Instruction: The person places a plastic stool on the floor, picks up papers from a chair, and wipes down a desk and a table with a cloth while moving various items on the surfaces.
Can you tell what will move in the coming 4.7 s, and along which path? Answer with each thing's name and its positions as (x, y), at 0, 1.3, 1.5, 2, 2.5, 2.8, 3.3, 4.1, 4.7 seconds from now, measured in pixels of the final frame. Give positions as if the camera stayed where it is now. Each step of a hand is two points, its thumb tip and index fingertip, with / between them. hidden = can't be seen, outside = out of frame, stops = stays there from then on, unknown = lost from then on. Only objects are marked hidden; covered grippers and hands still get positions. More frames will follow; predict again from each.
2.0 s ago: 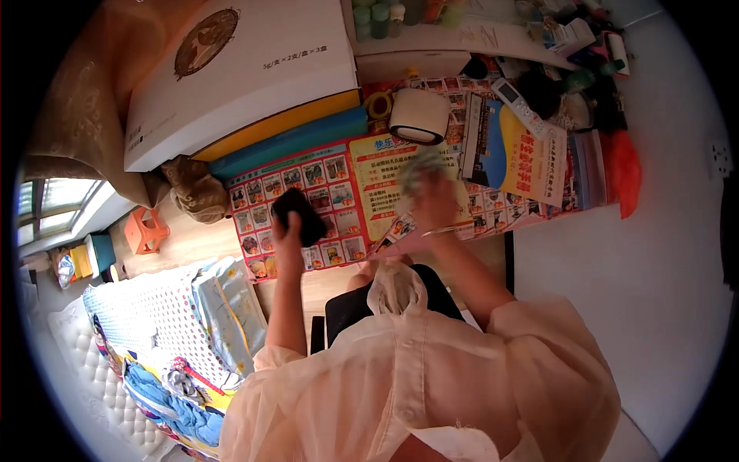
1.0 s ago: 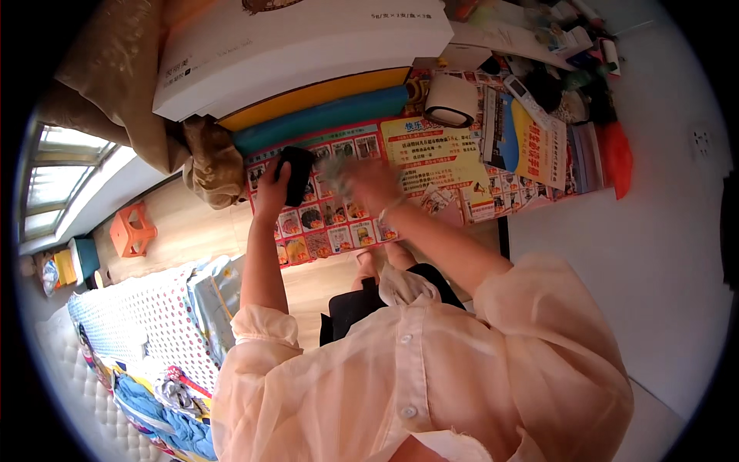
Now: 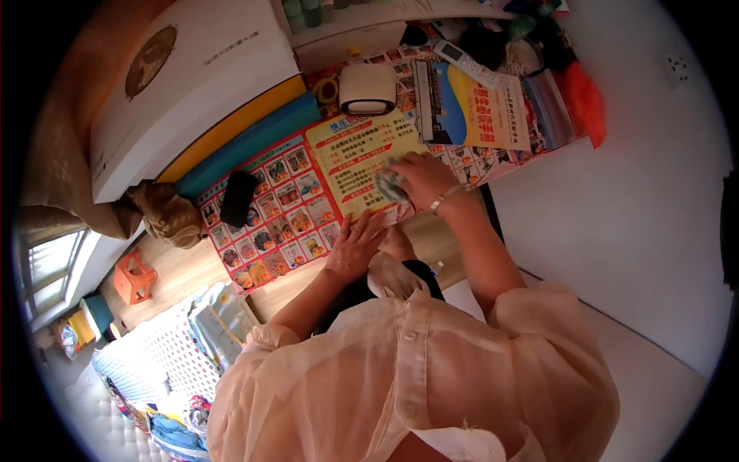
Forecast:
green and white striped cloth: (391, 185) (406, 255) (417, 196) (409, 201) (411, 177) (433, 140) (346, 94) (364, 121) (525, 112)
cream portable speaker: (367, 89) (367, 89) (367, 89) (367, 89) (373, 82) (377, 100) (279, 165) (276, 142) (276, 135)
left hand: (375, 251)/(386, 230) (359, 232)/(365, 223) (370, 239)/(379, 226) (360, 205)/(361, 200) (373, 99)/(375, 48) (375, 118)/(369, 68) (292, 180)/(257, 144) (280, 167)/(255, 122) (425, 95)/(414, 85)
right hand: (405, 182)/(394, 168) (410, 245)/(395, 235) (427, 201)/(416, 185) (419, 222)/(407, 211) (418, 190)/(410, 172) (444, 142)/(435, 126) (349, 95)/(338, 86) (372, 149)/(358, 133) (529, 103)/(528, 95)

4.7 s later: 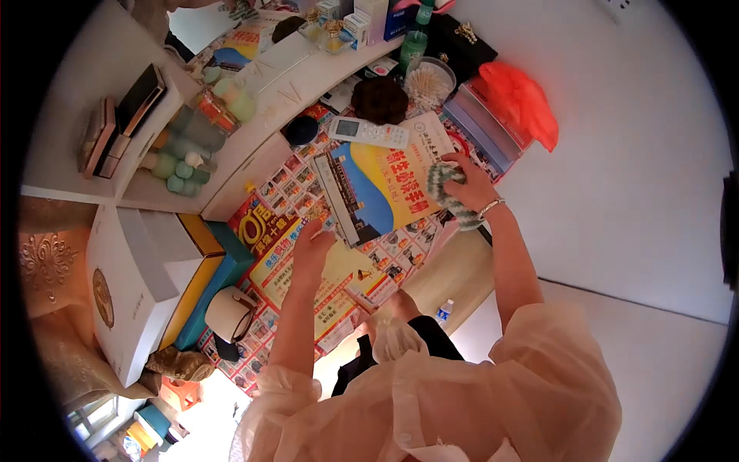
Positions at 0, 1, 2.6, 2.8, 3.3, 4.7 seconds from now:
green and white striped cloth: (447, 191) (358, 161) (337, 223) (311, 196) (405, 207) (452, 146)
yellow and blue school handbook: (385, 179) (385, 179) (195, 327) (225, 305) (312, 239) (327, 213)
white remote control: (369, 133) (354, 106) (338, 107) stops
red-handled scissors: hidden hidden (442, 153) (442, 153) (442, 153) (339, 213)
left hand: (330, 231)/(320, 218) (346, 194)/(341, 196) (193, 425)/(183, 423) (206, 395)/(193, 392) (268, 287)/(259, 276) (320, 209)/(326, 208)
right hand: (446, 182)/(447, 163) (349, 135)/(378, 121) (365, 230)/(348, 221) (309, 240)/(301, 223) (410, 230)/(408, 203) (455, 140)/(453, 121)

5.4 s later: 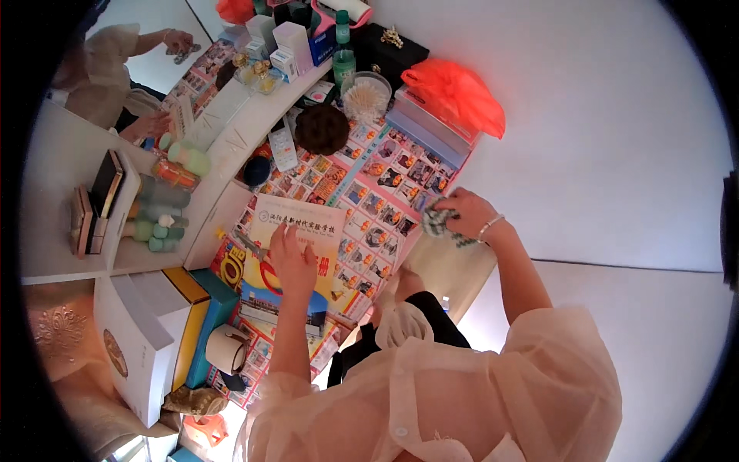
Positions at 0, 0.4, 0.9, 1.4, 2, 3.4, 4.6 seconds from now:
green and white striped cloth: (441, 223) (408, 173) (356, 148) (325, 155) (405, 164) (386, 141) (395, 262)
yellow and blue school handbook: (289, 263) (289, 263) (289, 263) (289, 263) (289, 263) (289, 263) (306, 285)
brown hair bun piece: (321, 128) (323, 127) (289, 190) (299, 230) (308, 155) (327, 173) (327, 173)
crumpled white tissue: hidden hidden (340, 110) (340, 110) (340, 110) (370, 167) hidden
left hand: (304, 246)/(290, 226) (341, 143)/(331, 109) (312, 183)/(282, 172) (316, 228)/(286, 220) (330, 164)/(313, 136) (368, 172)/(364, 158) (318, 355)/(318, 351)
right hand: (450, 224)/(439, 211) (410, 194)/(404, 173) (372, 157)/(358, 139) (342, 164)/(326, 153) (417, 168)/(405, 159) (404, 151)/(394, 132) (390, 260)/(383, 245)

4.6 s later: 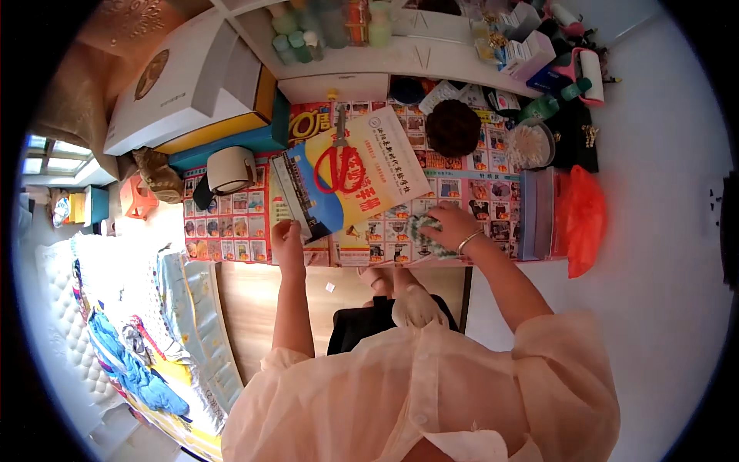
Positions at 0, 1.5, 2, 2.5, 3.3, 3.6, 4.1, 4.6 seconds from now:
green and white striped cloth: (427, 233) (416, 280) (489, 260) (472, 247) (433, 233) (432, 224) (450, 157) (478, 170)
cream portable speaker: (231, 170) (231, 170) (231, 170) (231, 170) (231, 171) (230, 169) (267, 172) (416, 124)
yellow and blue school handbook: (349, 173) (342, 213) (341, 180) (336, 174) (330, 162) stops
red-handled scissors: (339, 158) (398, 224) (477, 218) (467, 206) (479, 199) stops
brown hair bun piece: (453, 127) (453, 127) (453, 127) (453, 127) (453, 127) (453, 127) (448, 118) (488, 127)
crumpled white tissue: hidden (359, 305) (372, 258) (359, 256) hidden hidden hidden hidden
left hand: (296, 226)/(298, 224) (356, 280)/(361, 280) (368, 252)/(360, 236) (355, 234)/(354, 232) (224, 195)/(203, 155) (225, 194)/(205, 154) (266, 196)/(242, 151) (406, 140)/(405, 91)
right hand: (428, 228)/(433, 213) (392, 256)/(411, 249) (476, 238)/(490, 239) (454, 221)/(471, 211) (430, 201)/(446, 205) (435, 195)/(449, 200) (449, 130)/(472, 110) (493, 140)/(501, 144)

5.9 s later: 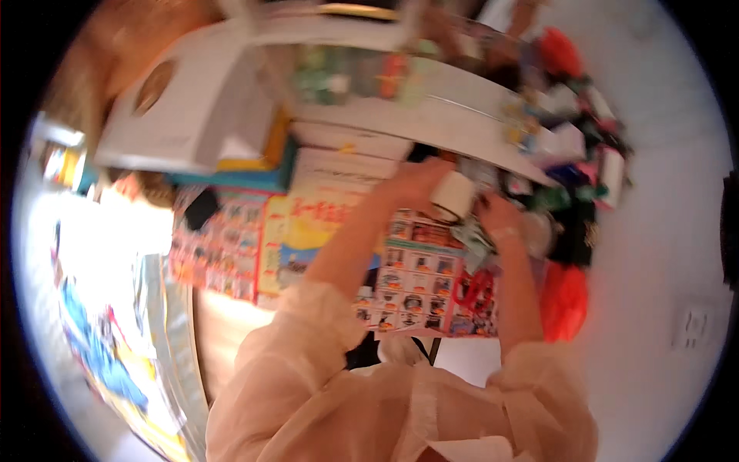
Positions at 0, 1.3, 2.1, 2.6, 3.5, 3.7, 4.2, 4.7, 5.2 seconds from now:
green and white striped cloth: (473, 243) (312, 370) (273, 364) (322, 335) (311, 339) (291, 345) (268, 377) (250, 430) (249, 460)
cream portable speaker: (453, 196) (465, 217) stops
crumpled white tissue: hidden (299, 384) (310, 384) (319, 358) (309, 358) (307, 363) (270, 392) (240, 441) outside
purple and yellow paper card: (307, 316) (307, 316) (307, 316) (307, 316) (299, 338) (288, 354) (252, 373) (222, 420) (217, 444)
left hand: (435, 214)/(453, 169) (300, 385)/(299, 377) (301, 367)/(306, 369) (310, 349)/(311, 349) (300, 350)/(303, 348) (295, 357)/(300, 352) (261, 381)/(260, 376) (224, 427)/(225, 423) (216, 450)/(221, 448)
right hand: (479, 203)/(486, 200) (307, 371)/(303, 354) (273, 360)/(267, 352) (313, 338)/(316, 332) (306, 336)/(303, 335) (295, 349)/(290, 350) (260, 372)/(258, 365) (240, 423)/(233, 410) (237, 454)/(226, 439)

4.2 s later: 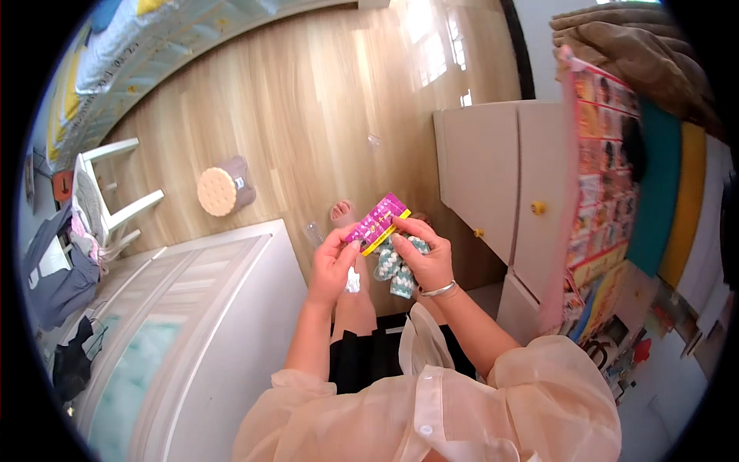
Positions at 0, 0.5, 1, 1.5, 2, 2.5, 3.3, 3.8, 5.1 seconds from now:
green and white striped cloth: (400, 264) (424, 449) outside outside (616, 408) (643, 294) (649, 320) (636, 320) (646, 305)
crumpled white tissue: (352, 280) outside outside hidden hidden hidden hidden hidden hidden
purple and yellow paper card: (376, 224) (411, 402) outside outside hidden hidden hidden hidden hidden
small white drawer with yellow knob: (659, 298) (659, 298) (659, 298) (659, 298) (659, 298) (665, 280) (668, 286) (661, 285) (668, 272)
left hand: (356, 242)/(362, 231) (337, 437)/(360, 424) outside outside (649, 405)/(655, 386) (623, 301)/(622, 283) (609, 302)/(609, 286) (615, 306)/(608, 292) (666, 272)/(663, 263)
right hand: (395, 240)/(396, 221) (446, 440)/(449, 392) outside outside (655, 380)/(659, 355) (666, 283)/(663, 274) (666, 306)/(670, 296) (657, 300)/(655, 291) (661, 292)/(660, 287)

